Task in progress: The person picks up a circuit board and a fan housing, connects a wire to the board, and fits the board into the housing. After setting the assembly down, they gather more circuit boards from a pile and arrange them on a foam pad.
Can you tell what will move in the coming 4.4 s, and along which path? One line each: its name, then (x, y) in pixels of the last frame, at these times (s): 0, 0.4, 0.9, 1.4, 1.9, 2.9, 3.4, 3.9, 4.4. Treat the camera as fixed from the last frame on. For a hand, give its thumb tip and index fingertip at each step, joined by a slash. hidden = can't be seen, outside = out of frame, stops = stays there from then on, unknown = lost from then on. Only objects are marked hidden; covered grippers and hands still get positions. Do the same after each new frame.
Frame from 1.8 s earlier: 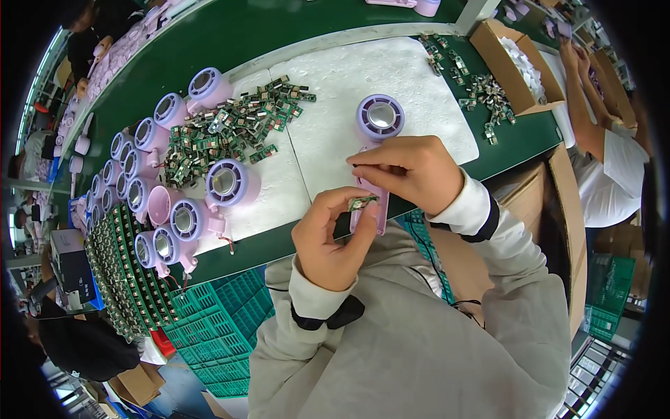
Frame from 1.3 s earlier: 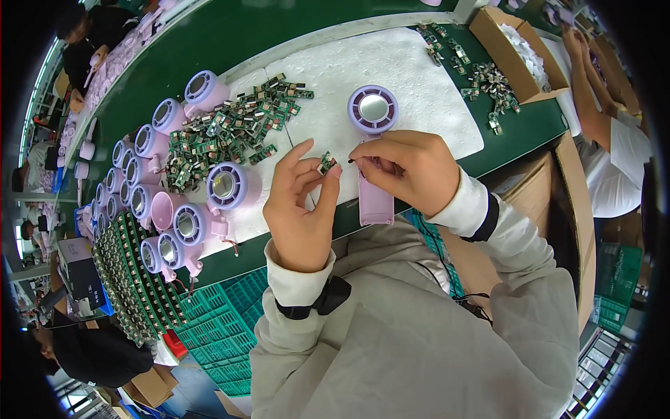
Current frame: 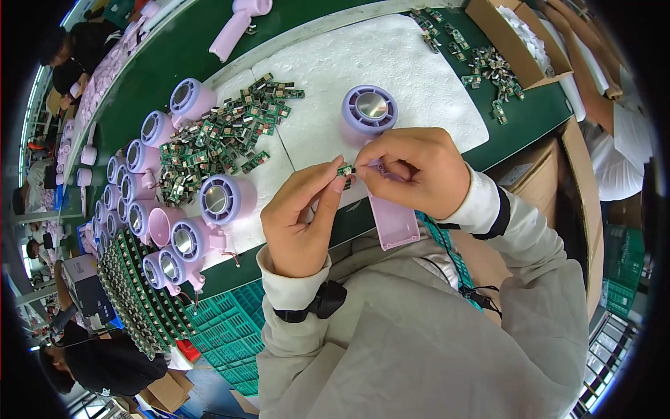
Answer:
pink and purple fan housing: (378, 151) (378, 151) (377, 160) (371, 165) (367, 152) (356, 146) (362, 147) (363, 151) (338, 157)
small green circuit board: (345, 173) (344, 173) (344, 185) (349, 191) (349, 173) (333, 173) (348, 172) (353, 174) (345, 175)
left hand: (339, 186)/(338, 159) (338, 187)/(337, 160) (338, 199)/(339, 173) (342, 211)/(349, 187) (344, 194)/(343, 168) (338, 189)/(333, 163) (347, 185)/(346, 159) (353, 192)/(354, 163) (346, 178)/(322, 146)
right hand: (371, 175)/(366, 163) (371, 176)/(366, 165) (373, 185)/(366, 173) (370, 195)/(365, 178) (390, 193)/(380, 182) (373, 181)/(349, 167) (382, 165)/(364, 134) (379, 178)/(369, 156) (385, 151)/(374, 120)

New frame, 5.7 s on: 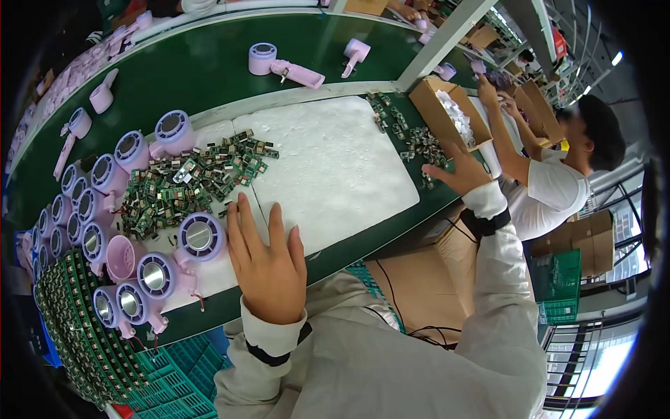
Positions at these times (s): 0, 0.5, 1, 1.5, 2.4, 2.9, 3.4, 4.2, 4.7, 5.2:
handful of green circuit boards: (429, 149) (419, 145) (415, 141) (419, 138) (154, 209) hidden hidden hidden hidden hidden
handful of green circuit boards: hidden hidden hidden hidden hidden (404, 146) (417, 141) (371, 115) (241, 156) hidden
left hand: (291, 232)/(276, 209) (290, 232)/(275, 209) (294, 228)/(276, 203) (299, 227)/(280, 201) (310, 223)/(286, 201) (299, 231)/(283, 203) stops
right hand: (426, 169)/(443, 142) (415, 164)/(422, 138) (408, 150)/(418, 116) (414, 140)/(417, 122) (177, 215)/(147, 198) (368, 124)/(352, 94) (413, 155)/(422, 119) (363, 131)/(356, 118) (269, 148)/(251, 132) (410, 134)/(418, 117)

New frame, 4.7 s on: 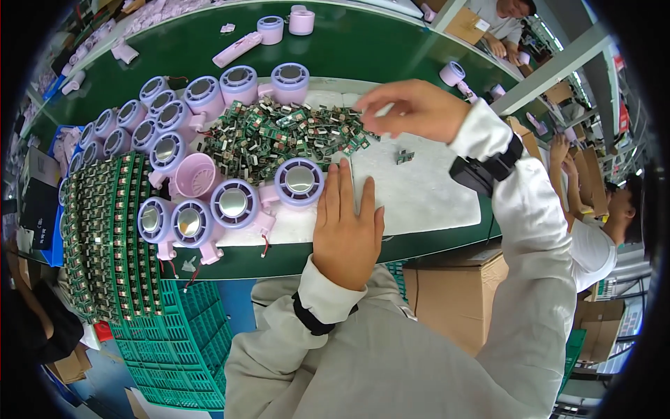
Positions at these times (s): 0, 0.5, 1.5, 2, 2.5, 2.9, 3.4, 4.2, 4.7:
pink and purple fan housing: (256, 38) (256, 38) (256, 38) (256, 38) (256, 38) (256, 38) (256, 38) (349, 44) (443, 110)
few green circuit boards: hidden (469, 161) (400, 153) stops
handful of green circuit boards: (467, 132) (467, 132) (467, 132) (467, 132) (468, 143) (473, 149) (411, 123) (348, 126) hidden
right hand: (374, 127)/(357, 109) (479, 159)/(487, 147) (402, 154)/(396, 132) (463, 165)/(473, 109) (458, 166)/(454, 130) (463, 155)/(463, 146) (400, 139)/(398, 131) (338, 53)/(344, 66) (445, 133)/(446, 145)

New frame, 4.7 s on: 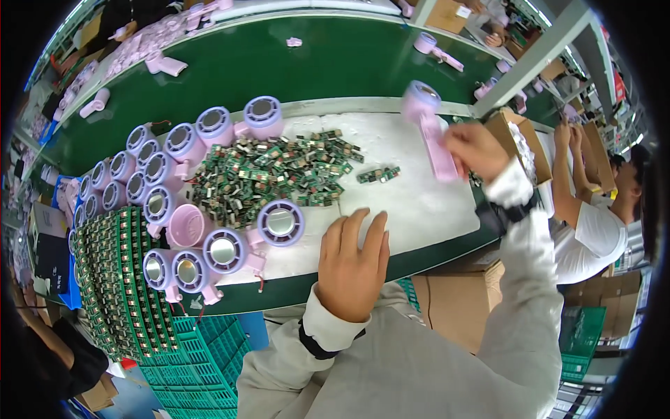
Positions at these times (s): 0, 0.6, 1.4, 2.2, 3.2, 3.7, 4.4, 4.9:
pink and purple fan housing: (429, 125) (434, 208) (421, 221) (415, 234) (406, 221) (403, 222) (405, 224) (405, 231)
small green circuit board: (368, 177) (391, 193) (380, 233) (392, 253) (384, 238) (382, 236) (394, 242) (394, 247)
left hand: (382, 240)/(380, 217) (383, 203)/(385, 183) (375, 247)/(371, 223) (378, 265)/(387, 243) (377, 250)/(378, 228) (375, 249)/(376, 227) (384, 254)/(389, 232) (380, 259)/(388, 238)
right hand: (439, 143)/(442, 154) (417, 229)/(410, 213) (401, 243)/(399, 233) (404, 254)/(401, 247) (401, 256)/(397, 242) (396, 254)/(397, 240) (409, 245)/(405, 239) (403, 247)/(403, 235)

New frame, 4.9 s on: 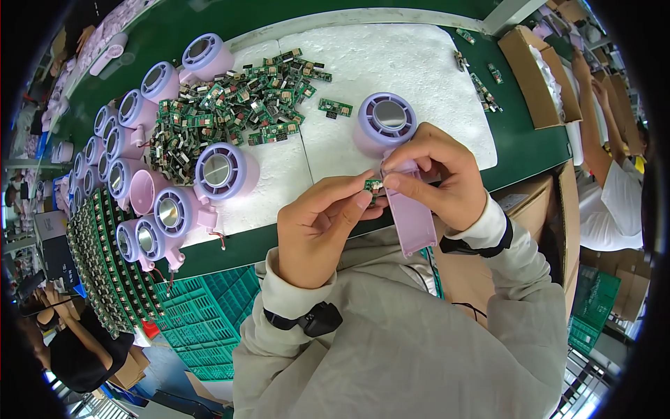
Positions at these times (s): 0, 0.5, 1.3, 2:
pink and purple fan housing: (399, 164) (400, 168) (384, 21) outside
small green circuit board: (374, 188) (376, 187) (376, 4) hidden
left hand: (361, 203)/(369, 174) (365, 203)/(373, 177) (386, 157)/(384, 116) (361, 180)/(368, 157)
right hand: (392, 187)/(391, 170) (388, 187)/(387, 173) (412, 15)/(414, 3) (451, 4)/(458, 4)

